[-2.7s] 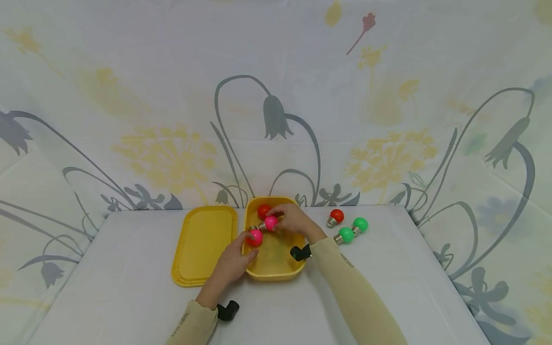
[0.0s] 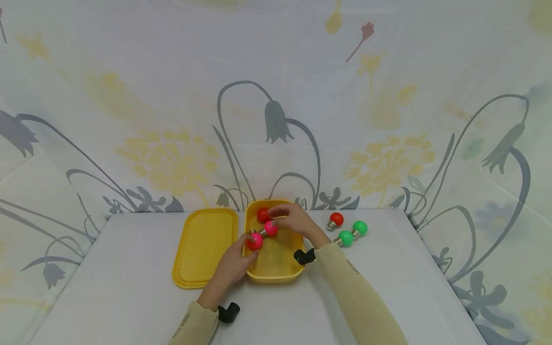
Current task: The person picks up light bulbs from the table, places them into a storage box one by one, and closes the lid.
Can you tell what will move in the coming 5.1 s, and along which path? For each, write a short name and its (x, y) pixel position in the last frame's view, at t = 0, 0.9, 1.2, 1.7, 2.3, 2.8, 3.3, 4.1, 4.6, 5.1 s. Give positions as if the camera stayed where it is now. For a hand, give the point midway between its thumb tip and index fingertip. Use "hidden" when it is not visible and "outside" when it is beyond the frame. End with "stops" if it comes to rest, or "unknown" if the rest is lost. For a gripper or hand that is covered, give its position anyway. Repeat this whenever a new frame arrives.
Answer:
right hand: (272, 218) (277, 215) (280, 216) (290, 218) (300, 217) (307, 220) (320, 223) (338, 226) (350, 227) (352, 233)

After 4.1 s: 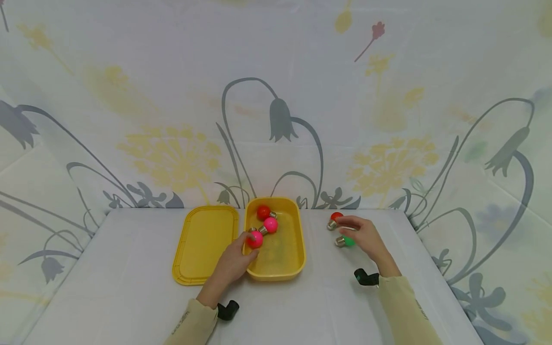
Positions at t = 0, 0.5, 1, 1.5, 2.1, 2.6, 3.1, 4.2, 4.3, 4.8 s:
right hand: (340, 225) (352, 227) (353, 233) (352, 237) (351, 239) (348, 241) stops

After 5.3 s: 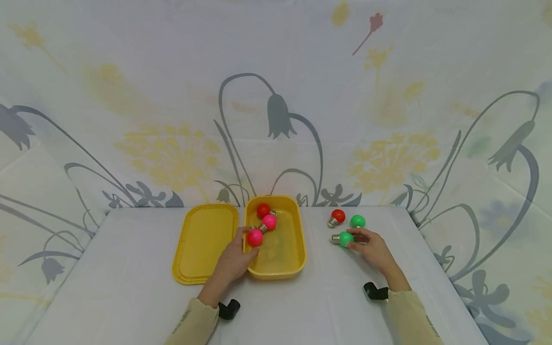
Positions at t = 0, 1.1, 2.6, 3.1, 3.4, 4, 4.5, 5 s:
green light bulb: (344, 240) (340, 234) (312, 235) (307, 232) (303, 231) (291, 229) (285, 226) (278, 222)
right hand: (348, 237) (343, 234) (316, 234) (312, 231) (307, 229) (295, 227) (289, 224) (283, 219)

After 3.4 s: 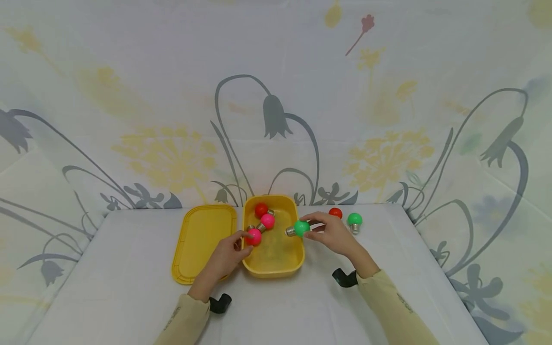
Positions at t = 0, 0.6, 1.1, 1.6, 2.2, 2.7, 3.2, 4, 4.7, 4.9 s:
green light bulb: (300, 229) (288, 227) (282, 225) (276, 221) (269, 219) (268, 216) (268, 217) (270, 229) (271, 236) (271, 236)
right hand: (305, 227) (292, 225) (287, 223) (280, 218) (275, 216) (273, 214) (273, 215) (272, 226) (273, 232) (273, 232)

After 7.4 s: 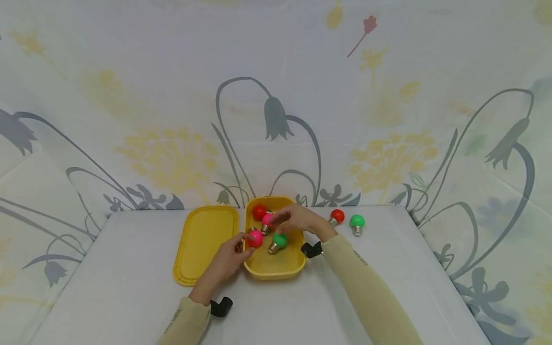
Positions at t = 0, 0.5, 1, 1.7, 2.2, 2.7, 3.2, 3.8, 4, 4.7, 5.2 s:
right hand: (275, 227) (276, 225) (285, 224) (299, 222) (328, 216) (357, 212) (366, 216) (362, 217) stops

